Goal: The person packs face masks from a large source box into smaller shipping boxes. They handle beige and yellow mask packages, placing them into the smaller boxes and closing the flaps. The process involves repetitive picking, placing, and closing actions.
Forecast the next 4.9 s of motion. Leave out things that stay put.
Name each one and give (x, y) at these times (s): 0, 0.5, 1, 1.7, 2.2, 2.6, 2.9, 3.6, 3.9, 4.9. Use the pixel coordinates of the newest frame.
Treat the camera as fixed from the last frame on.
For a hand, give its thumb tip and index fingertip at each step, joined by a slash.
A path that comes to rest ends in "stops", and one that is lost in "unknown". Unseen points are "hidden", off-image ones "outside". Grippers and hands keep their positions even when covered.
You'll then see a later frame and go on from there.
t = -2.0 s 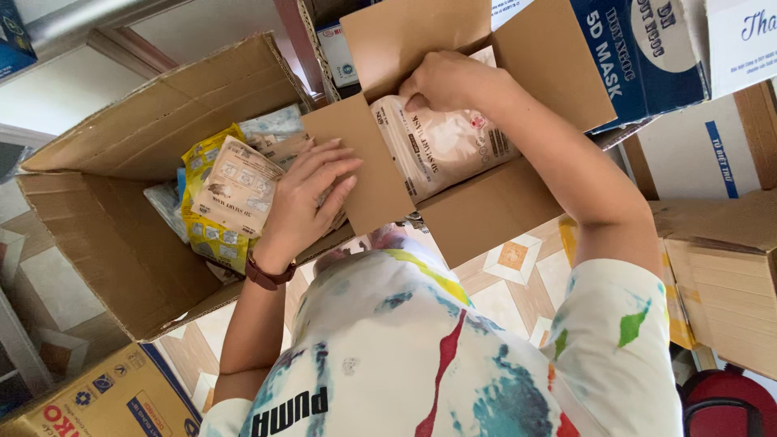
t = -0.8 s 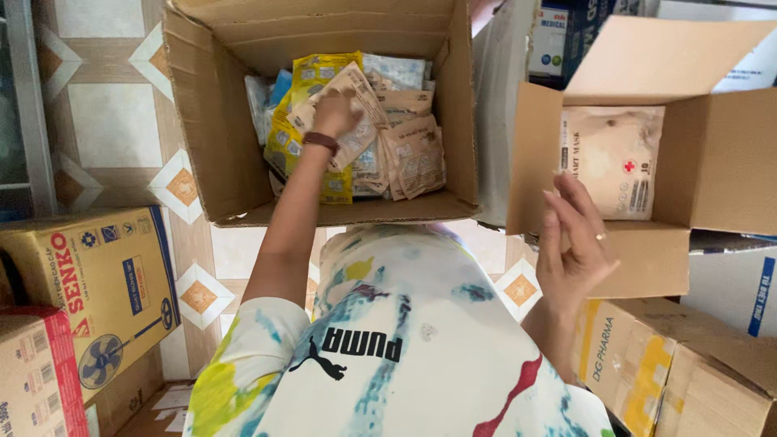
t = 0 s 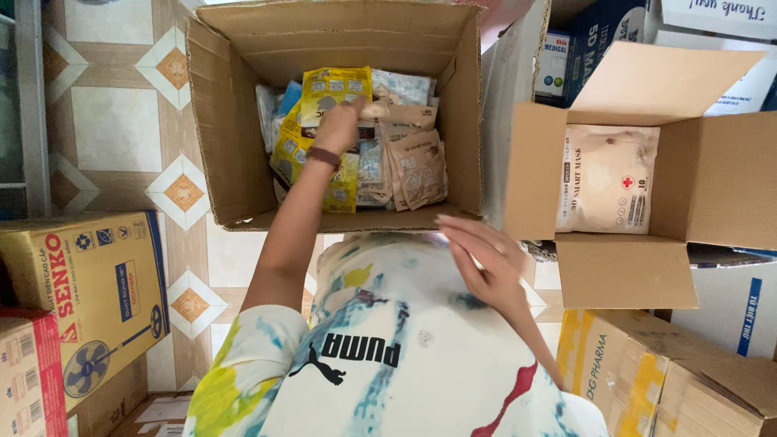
bunch of beige mask packs: (362, 121) (434, 207) (456, 229) (449, 196) (438, 200) (462, 196) (537, 191) (651, 194) (606, 200) (588, 203)
left hand: (349, 123)/(366, 97) (397, 211)/(407, 177) (426, 205)/(413, 209) (428, 196)/(425, 171) (399, 177)/(404, 169) (426, 169)/(429, 151) (473, 189)/(476, 161) (528, 208)/(536, 205) (521, 206)/(530, 204) (519, 201)/(525, 202)
right hand: (455, 240)/(449, 228) (460, 212)/(453, 199) (481, 227)/(474, 221) (473, 218)/(470, 211) (462, 231)/(456, 222) (473, 259)/(471, 237) (522, 269)/(551, 241) (708, 199)/(711, 195) (649, 195)/(658, 189) (584, 230)/(604, 198)

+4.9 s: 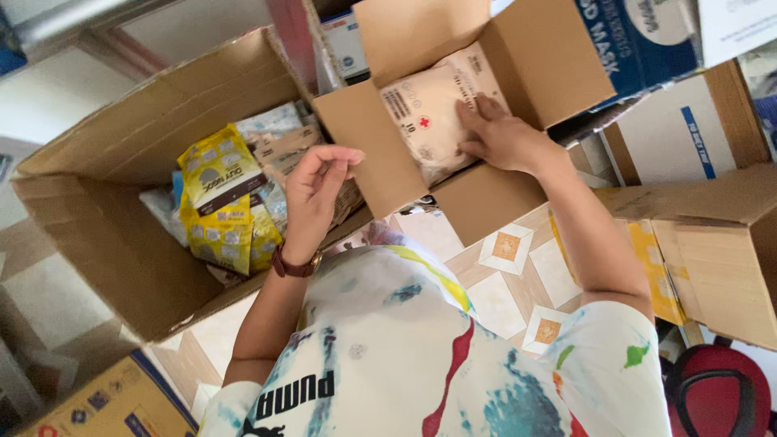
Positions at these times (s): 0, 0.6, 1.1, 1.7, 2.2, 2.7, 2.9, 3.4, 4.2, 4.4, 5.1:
bunch of beige mask packs: (446, 115) (422, 114) (422, 114) (422, 114) (422, 114) (422, 114) (422, 114) (422, 114) (422, 114) (422, 114) hidden
bunch of beige mask packs: hidden (327, 184) (327, 182) (283, 141) (277, 178) (288, 173) (283, 176) (268, 180) (504, 55) (533, 53) (471, 97)
left hand: (342, 159)/(352, 155) (303, 160)/(301, 147) (320, 179)/(299, 165) (268, 149)/(255, 137) (247, 189)/(221, 158) (228, 169)/(235, 177) (223, 170)/(234, 178) (206, 188)/(210, 180) (378, 139)/(382, 113) (375, 138)/(379, 120) (392, 141)/(398, 128)
right hand: (461, 145)/(459, 100) (421, 165)/(419, 144) (436, 174)/(431, 164) (327, 225)/(312, 205) (330, 203)/(318, 171) (348, 190)/(336, 178) (345, 179)/(332, 179) (319, 212)/(312, 197) (567, 65)/(573, 22) (587, 57)/(593, 28) (511, 95)/(520, 64)

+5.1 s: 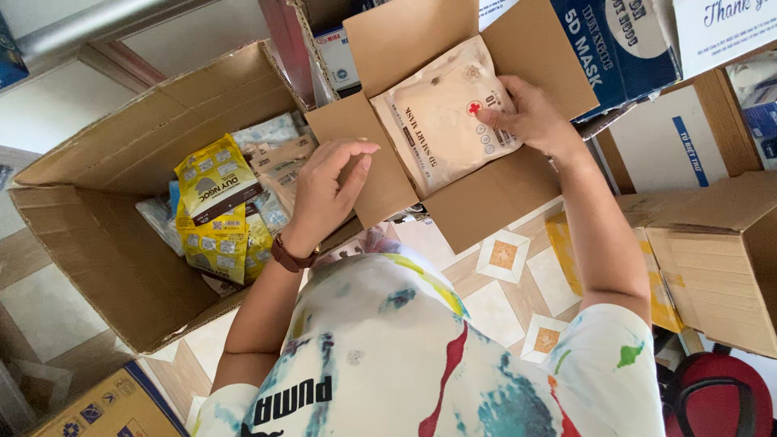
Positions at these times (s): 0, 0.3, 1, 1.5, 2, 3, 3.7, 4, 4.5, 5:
bunch of beige mask packs: (447, 115) (437, 122) (432, 116) (427, 117) (427, 117) (427, 117) (427, 117) (427, 117) (427, 117) hidden
bunch of beige mask packs: (288, 177) (288, 177) (288, 177) (288, 177) (293, 189) (249, 172) (234, 201) (328, 168) (478, 95) (443, 118)
left hand: (366, 159)/(372, 148) (365, 162)/(370, 151) (343, 159)/(348, 146) (257, 157)/(257, 146) (310, 194)/(307, 198) (226, 171)/(175, 138) (211, 205)/(207, 188) (262, 192)/(275, 168) (363, 196)/(367, 176) (366, 190)/(371, 174)
right hand: (483, 114)/(492, 85) (449, 157)/(441, 126) (424, 185)/(402, 162) (344, 231)/(328, 221) (310, 243)/(298, 234) (326, 179)/(318, 170) (309, 248)/(302, 216) (416, 214)/(431, 218) (521, 118)/(522, 84) (486, 126)/(481, 110)

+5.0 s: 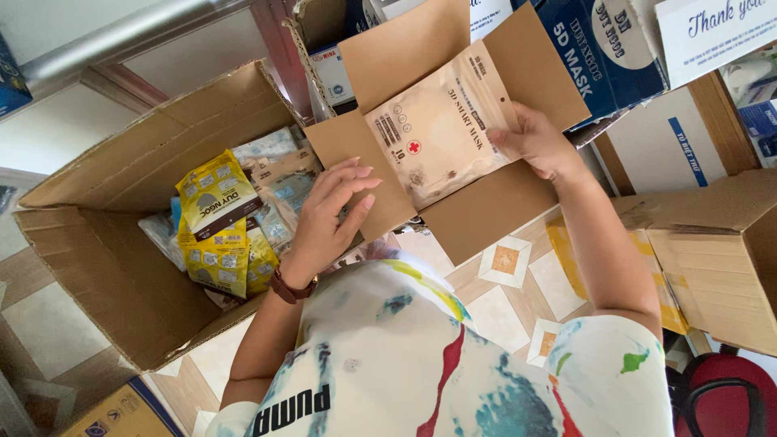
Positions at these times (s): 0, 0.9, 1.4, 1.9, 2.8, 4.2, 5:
left hand: (369, 200)/(374, 183) (370, 191)/(374, 177) (310, 167)/(316, 152) (198, 169)/(201, 170) (215, 189)/(214, 185) (273, 192)/(272, 186) (272, 216)/(264, 201)
right hand: (486, 132)/(481, 116) (434, 182)/(431, 126) (410, 189)/(408, 150) (339, 227)/(324, 218) (341, 197)/(334, 192) (335, 207)/(327, 202) (336, 204)/(330, 199)

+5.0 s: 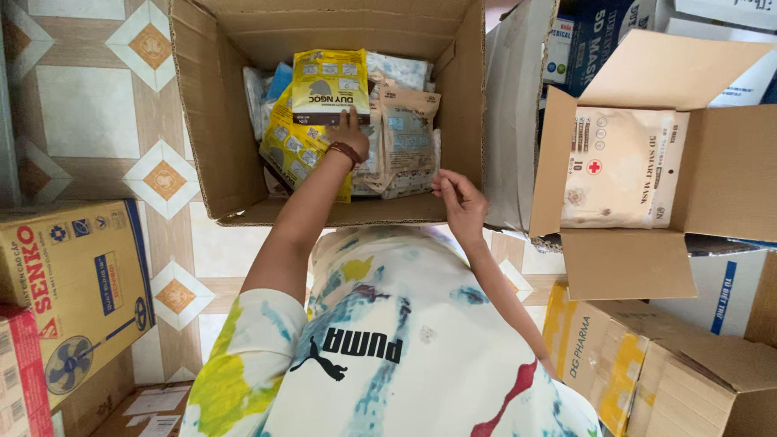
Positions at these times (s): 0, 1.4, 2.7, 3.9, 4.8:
small shipping box with Thank you flaps: (631, 170) (631, 170) (631, 170) (631, 170) (614, 190)
yellow Duy Ngoc mask pack: (330, 87) (414, 154) (423, 191) (616, 191) (659, 219)
left hand: (362, 149)/(360, 128) (378, 121)/(374, 96) (364, 129)/(373, 110) (460, 178)/(474, 166) (534, 234)/(559, 156)
right hand: (444, 181)/(440, 172) (452, 179)/(443, 164) (432, 252)/(441, 218) (576, 207)/(605, 161) (737, 224)/outside

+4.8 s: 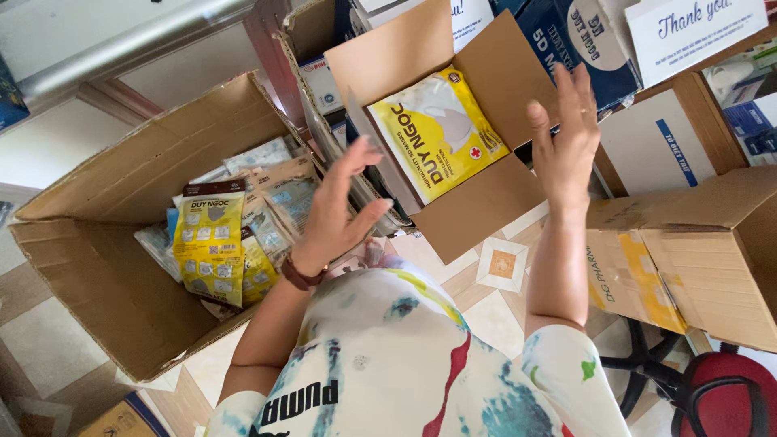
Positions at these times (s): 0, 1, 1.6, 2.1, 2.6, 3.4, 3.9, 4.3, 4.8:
small shipping box with Thank you flaps: (439, 134) (424, 143) (427, 141) (419, 146) (419, 145) (432, 144) (426, 144) (483, 106) (477, 103)
left hand: (388, 202)/(359, 140) (427, 250)/(425, 191) (407, 193)/(374, 141) (364, 143)/(331, 98) (376, 189)/(369, 141) (390, 185)/(380, 141) (390, 189)/(378, 143) (431, 160)/(422, 101) (420, 162)/(407, 97)
right hand: (531, 102)/(561, 66) (472, 170)/(466, 135) (475, 146)/(500, 101) (462, 153)/(506, 132) (473, 153)/(489, 137) (490, 155)/(503, 136) (476, 161)/(501, 138) (541, 128)/(574, 106) (542, 128)/(572, 99)

